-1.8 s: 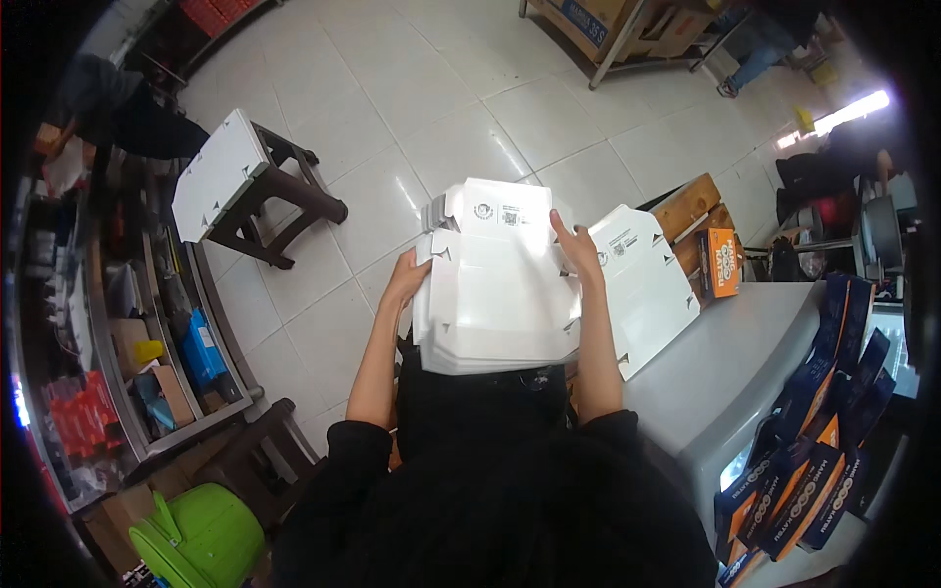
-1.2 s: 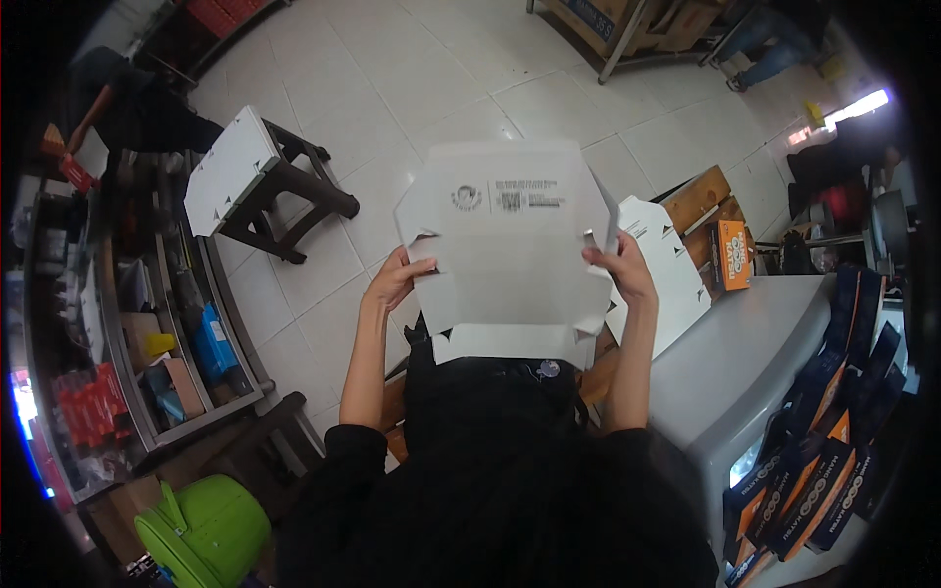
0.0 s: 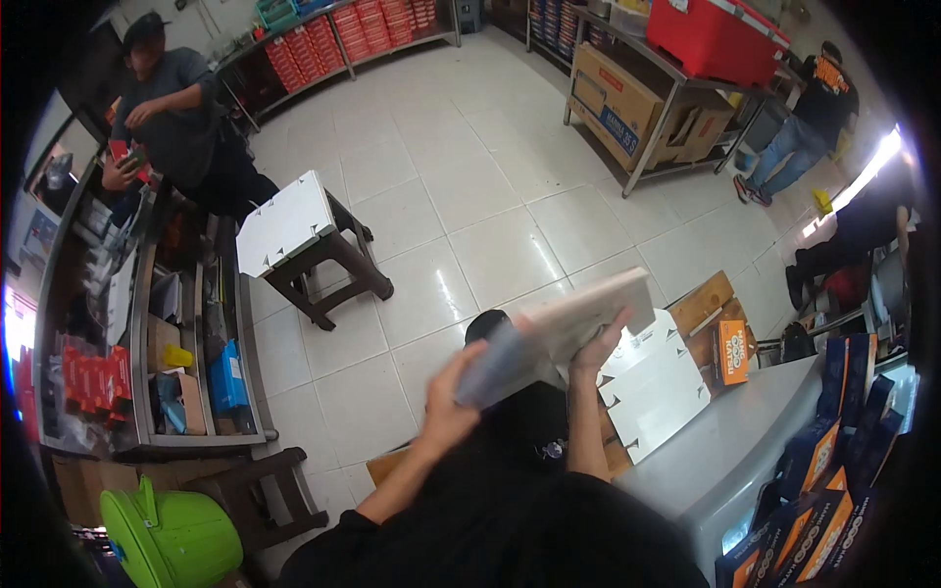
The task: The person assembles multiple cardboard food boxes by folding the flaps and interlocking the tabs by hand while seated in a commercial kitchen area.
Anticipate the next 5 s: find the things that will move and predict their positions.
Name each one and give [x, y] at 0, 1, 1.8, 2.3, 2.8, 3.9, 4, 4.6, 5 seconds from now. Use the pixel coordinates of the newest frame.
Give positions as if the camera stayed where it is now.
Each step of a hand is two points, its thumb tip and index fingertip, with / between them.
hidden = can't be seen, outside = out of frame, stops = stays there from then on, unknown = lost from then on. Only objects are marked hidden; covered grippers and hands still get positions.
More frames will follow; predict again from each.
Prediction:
stack of flat white box blanks: [551, 335] [531, 359] [517, 395] [516, 412] [517, 419] [515, 448] [516, 446] [520, 385] [512, 367]
left hand: [496, 382]/[487, 355] [479, 320]/[482, 323] [447, 342]/[455, 329] [518, 349]/[502, 361] [517, 340]/[502, 351] [511, 386]/[500, 399] [511, 384]/[499, 396] [484, 315]/[473, 303] [512, 440]/[507, 413]
right hand: [620, 305]/[598, 295] [593, 345]/[592, 342] [506, 314]/[518, 328] [515, 379]/[521, 357] [512, 356]/[519, 355] [514, 390]/[522, 399] [512, 390]/[521, 400] [536, 441]/[526, 419] [529, 426]/[532, 411]

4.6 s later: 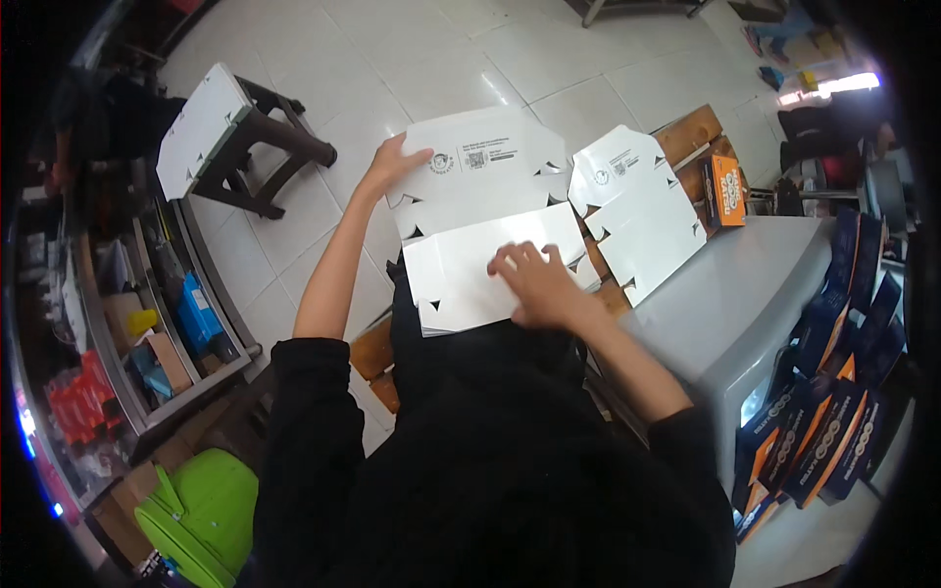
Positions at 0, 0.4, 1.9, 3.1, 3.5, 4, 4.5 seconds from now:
stack of flat white box blanks: [488, 225] [474, 206] [480, 184] [482, 217] [474, 223] [487, 208] [469, 221]
left hand: [431, 152]/[417, 143] [491, 292]/[479, 261] [460, 249]/[420, 222] [442, 204]/[438, 197] [403, 160]/[389, 167] [414, 124]/[426, 127] [392, 131]/[405, 138]
right hand: [519, 290]/[503, 264] [508, 273]/[508, 254] [513, 214]/[525, 198] [511, 203]/[526, 188] [532, 161]/[548, 169] [521, 105]/[515, 126] [521, 104]/[521, 134]

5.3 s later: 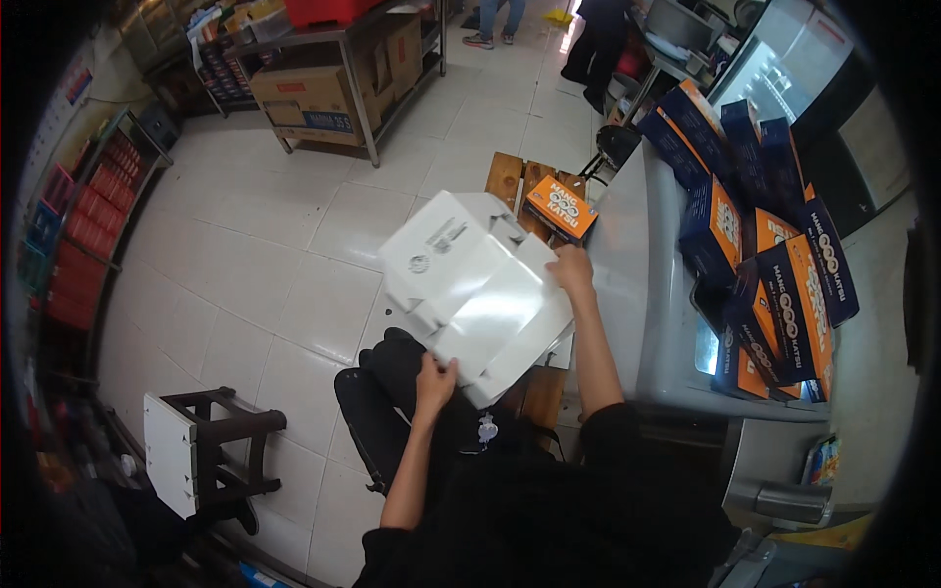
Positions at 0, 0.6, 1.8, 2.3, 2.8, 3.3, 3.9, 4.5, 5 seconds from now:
stack of flat white box blanks: [478, 294] [502, 291] stops
orange and blue cardboard food box: hidden hidden [327, 384] [286, 396] [302, 387] [307, 412] [313, 361] [306, 429] [343, 380]
left hand: [450, 357]/[429, 345] [455, 362]/[456, 346] [287, 398]/[295, 379] [292, 403]/[300, 376] [310, 410]/[320, 390] [299, 412]/[312, 430] [296, 413]/[302, 394] [304, 421]/[322, 424] [375, 424]/[372, 422]
right hand: [547, 263]/[555, 254] [553, 278]/[566, 261] [355, 478]/[313, 449] [357, 419]/[307, 410] [309, 363]/[287, 323] [318, 427]/[290, 398] [353, 348]/[351, 303] [336, 433]/[319, 430] [308, 384]/[312, 366]

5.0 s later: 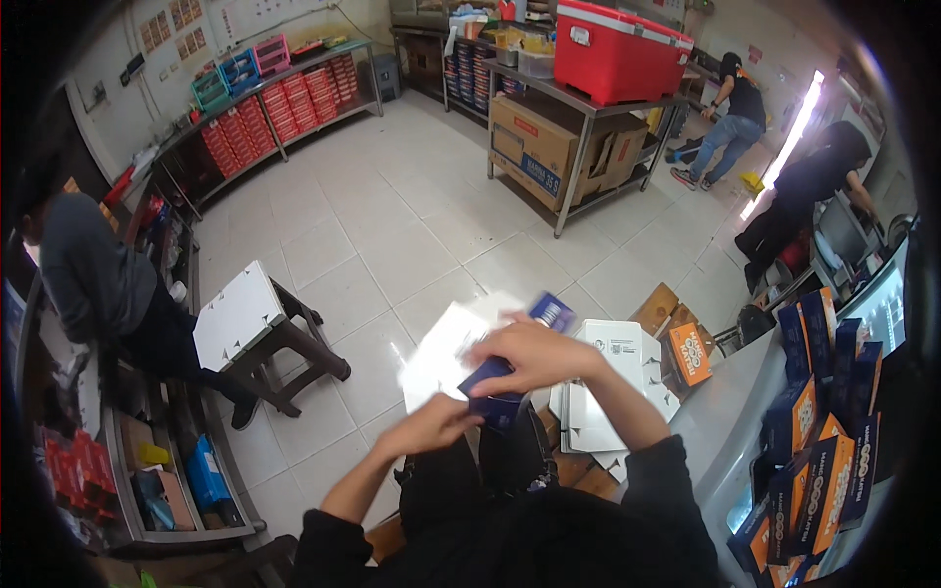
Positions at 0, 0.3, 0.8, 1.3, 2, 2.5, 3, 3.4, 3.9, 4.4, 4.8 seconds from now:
orange and blue cardboard food box: [485, 367] [444, 345] [463, 344] [463, 400] [474, 428] [473, 427] [476, 430] [475, 434] [478, 422] [480, 428] [474, 420]
left hand: [474, 419]/[468, 417] [449, 377]/[431, 382] [392, 351]/[378, 324] [418, 366]/[413, 354] [422, 406]/[438, 415] [428, 418]/[436, 420] [441, 423]/[441, 400] [463, 464]/[463, 416] [457, 441]/[468, 424] [456, 449]/[462, 427] [450, 424]/[449, 403]
right hand: [475, 349]/[479, 341] [476, 350]/[471, 339] [454, 411]/[464, 402] [493, 362]/[492, 346] [521, 415]/[522, 396] [525, 409]/[518, 415] [505, 424]/[500, 391] [503, 459]/[494, 406] [507, 439]/[496, 418] [498, 462]/[488, 429] [495, 439]/[491, 415]

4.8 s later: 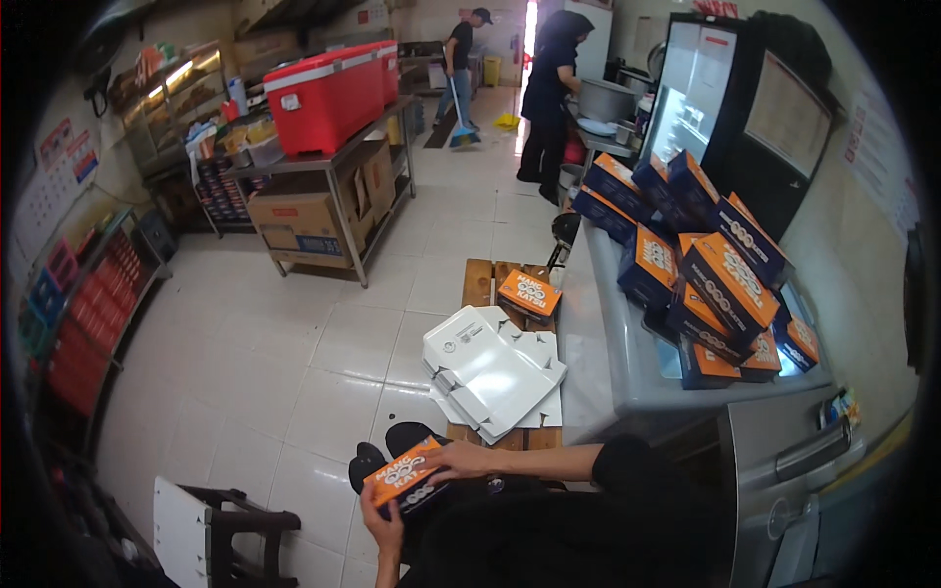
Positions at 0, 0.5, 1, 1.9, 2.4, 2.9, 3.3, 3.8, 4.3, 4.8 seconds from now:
orange and blue cardboard food box: [409, 478] [428, 419] [744, 251] [740, 276] [767, 272] [742, 276] stops
orange and blue box blank with white inside: hidden hidden hidden hidden hidden hidden [490, 365] [499, 367] [491, 362] [450, 345]
left hand: [392, 495]/[378, 480] [323, 459]/[328, 433] [381, 440]/[393, 437] [368, 464]/[379, 463] unknown
right hand: [434, 479]/[416, 465] [478, 439]/[467, 390] [753, 288]/[781, 248] [518, 378]/[518, 363] [742, 251]/[749, 234] [462, 376]/[471, 365] [463, 417]/[475, 404] [456, 410]/[469, 403] [468, 389]/[474, 390] [448, 397]/[453, 398]

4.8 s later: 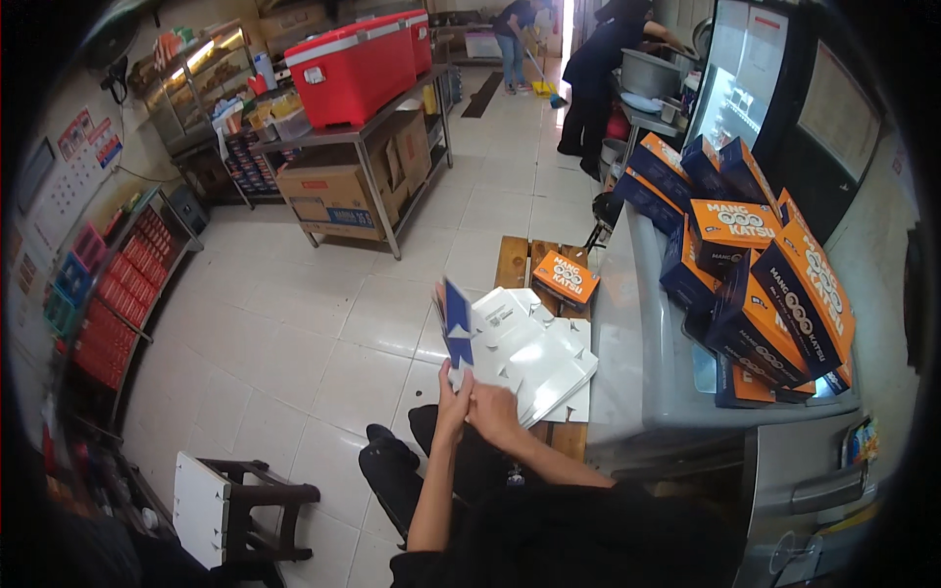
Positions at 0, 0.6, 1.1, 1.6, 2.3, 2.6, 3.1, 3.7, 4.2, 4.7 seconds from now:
orange and blue box blank with white inside: [470, 338] [526, 259] [523, 313] [519, 382] stops
orange and blue cardboard food box: hidden [497, 391] [518, 407] [416, 383] [343, 447] [340, 460] [367, 428] [386, 435] [388, 444] [380, 447]
left hand: [464, 371]/[452, 362] [503, 402]/[493, 396] [494, 413]/[471, 400] [385, 423]/[380, 409] [353, 455]/[356, 440] [359, 462]/[360, 445] [362, 467]/[375, 463] [350, 474]/[359, 487] [375, 475]/[372, 496] [375, 466]/[373, 482]
right hand: [466, 393]/[472, 393] [549, 324]/[549, 328] [559, 314]/[561, 315] [469, 379]/[502, 338] [406, 453]/[379, 436] [394, 477]/[367, 455] [370, 404]/[361, 387] [385, 406]/[385, 388] [389, 422]/[379, 418] [401, 463]/[398, 446]

